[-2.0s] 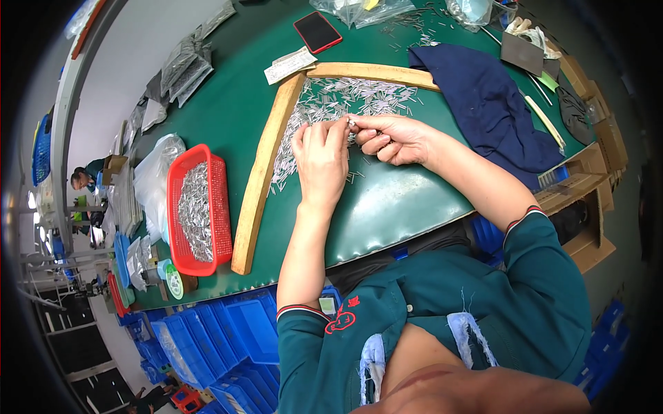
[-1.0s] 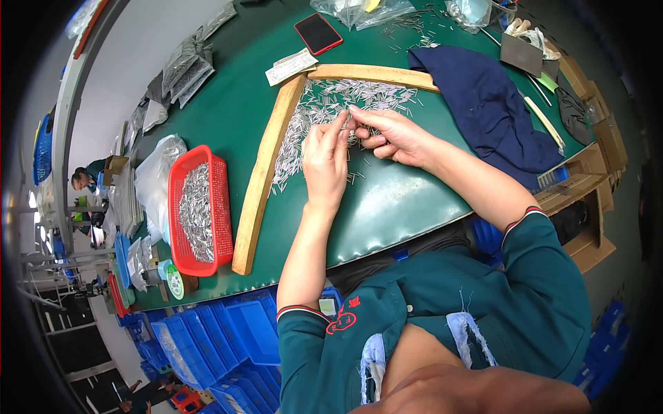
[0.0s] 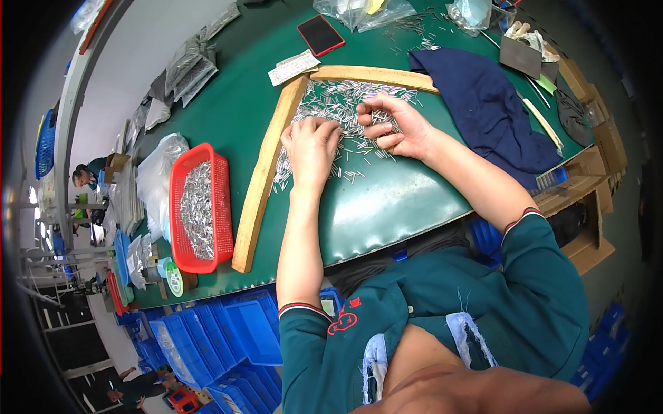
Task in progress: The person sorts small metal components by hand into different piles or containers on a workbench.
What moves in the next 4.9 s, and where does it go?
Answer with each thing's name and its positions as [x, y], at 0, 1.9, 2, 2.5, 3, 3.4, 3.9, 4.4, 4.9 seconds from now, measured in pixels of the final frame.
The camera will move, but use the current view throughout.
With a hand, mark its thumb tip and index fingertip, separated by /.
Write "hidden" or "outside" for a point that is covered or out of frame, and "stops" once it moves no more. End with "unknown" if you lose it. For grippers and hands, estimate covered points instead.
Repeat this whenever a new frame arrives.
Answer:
bunch of small metal pins: [381, 120] [366, 124] [372, 123] hidden hidden hidden [367, 115] [350, 120] [350, 124]
left hand: [341, 134]/[337, 127] [352, 128]/[350, 121] [352, 121]/[352, 120] [335, 119]/[333, 120] [343, 100]/[340, 100] [339, 100]/[334, 95] [323, 119]/[324, 110] [337, 121]/[340, 114] [344, 127]/[345, 120]
right hand: [366, 99]/[363, 109] [353, 116]/[349, 118] [364, 106]/[358, 109] [381, 60]/[365, 66] [378, 55]/[366, 57] [384, 51]/[383, 58] [360, 94]/[348, 109] [355, 116]/[352, 123] [357, 119]/[352, 120]

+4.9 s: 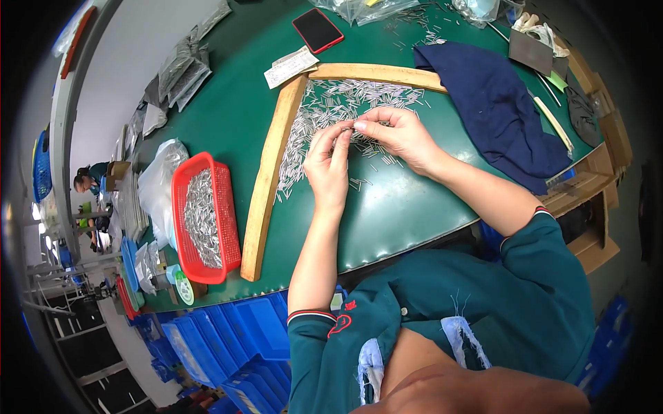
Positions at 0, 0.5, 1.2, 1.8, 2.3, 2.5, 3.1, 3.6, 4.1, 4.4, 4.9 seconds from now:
bunch of small metal pins: [354, 128] [351, 128] [358, 132] [363, 134] [367, 130] [388, 127] [224, 157] [188, 199] hidden hidden hidden
left hand: [348, 132]/[348, 123] [352, 133]/[348, 117] [359, 138]/[357, 121] [369, 143]/[358, 121] [369, 137]/[359, 118] [377, 134]/[365, 115] [381, 122]/[364, 101] [403, 132]/[390, 114] [397, 145]/[395, 134] [397, 152]/[395, 140] [402, 154]/[401, 141]
right hand: [361, 124]/[355, 124] [362, 126]/[353, 126] [358, 127]/[354, 132] [364, 121]/[362, 135] [366, 119]/[367, 131] [379, 108]/[371, 119] [199, 150]/[203, 158] [163, 204]/[179, 202] [306, 43]/[336, 18] [311, 41]/[334, 16] [315, 38]/[330, 8]

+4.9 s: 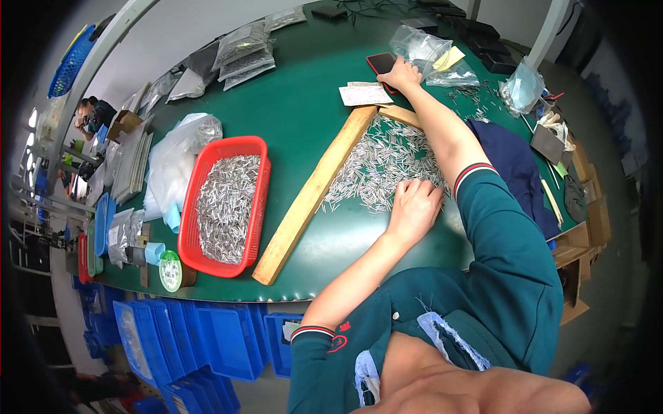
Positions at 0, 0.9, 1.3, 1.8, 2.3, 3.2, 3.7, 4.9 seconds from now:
left hand: [439, 201]/[442, 191] [437, 194]/[435, 179] [394, 186]/[365, 157] [394, 170]/[392, 163] [404, 166]/[403, 158] [407, 168]/[404, 156] [405, 167]/[404, 157] [399, 184]/[396, 172]
right hand: [379, 80]/[400, 59] [381, 72]/[403, 49] [443, 180]/[438, 149] [415, 173]/[413, 160] [414, 161]/[406, 165] [419, 166]/[411, 163] [418, 167]/[411, 164] [422, 159]/[416, 169]

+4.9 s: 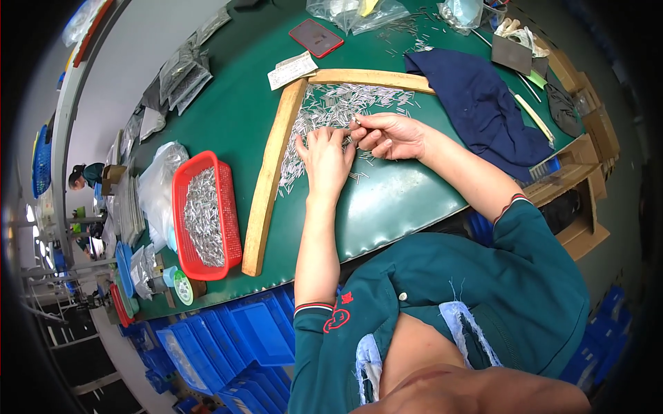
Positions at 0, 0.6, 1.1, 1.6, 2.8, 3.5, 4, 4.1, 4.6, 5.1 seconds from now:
left hand: [352, 144]/[344, 134] [340, 128]/[335, 127] [343, 129]/[340, 120] [341, 128]/[330, 111] [336, 141]/[331, 137] [340, 130]/[336, 126] [349, 133]/[343, 119] [337, 128]/[330, 114] [328, 126]/[320, 111] [342, 131]/[333, 105]

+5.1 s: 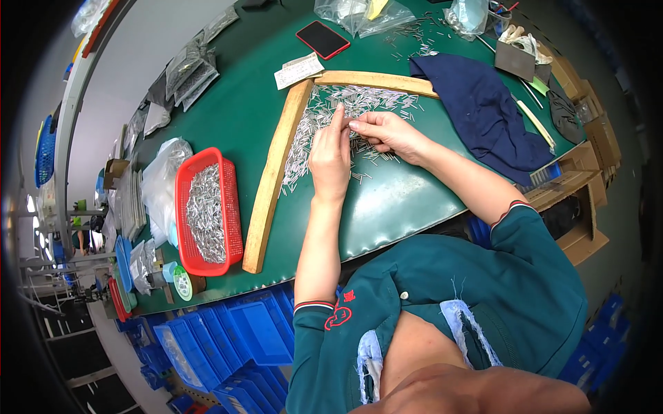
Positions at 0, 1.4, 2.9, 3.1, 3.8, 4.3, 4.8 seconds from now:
bunch of small metal pins: [350, 125] [351, 129] [390, 121] [385, 106] [392, 90] [327, 116] [236, 171]
left hand: [347, 132]/[339, 106] [347, 134]/[343, 130] [354, 129]/[350, 121] [352, 125]/[344, 115] [341, 132]/[333, 124] [313, 263]/[303, 259] [307, 295]/[297, 289]
right hand: [354, 124]/[357, 132] [354, 127]/[355, 134] [375, 101]/[373, 109] [382, 92]/[369, 97] [388, 72]/[374, 70] [303, 108]/[290, 111] [214, 161]/[207, 171]

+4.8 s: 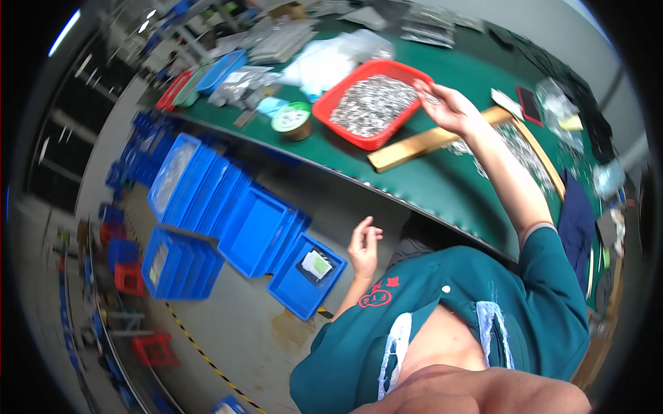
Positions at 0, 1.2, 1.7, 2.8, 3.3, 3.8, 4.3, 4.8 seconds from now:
left hand: [373, 229]/[370, 217] [306, 232]/[307, 228] [321, 196]/[319, 191] [336, 150]/[325, 157] [326, 148]/[328, 159] [326, 160]/[327, 168] [344, 140]/[340, 148] [356, 142]/[352, 149]
right hand: [432, 83]/[418, 82] [375, 59]/[375, 70] [457, 129]/[452, 116] [489, 160]/[491, 146] [487, 159]/[490, 144] [472, 152]/[475, 134] [487, 151]/[490, 134] [491, 154]/[493, 139]

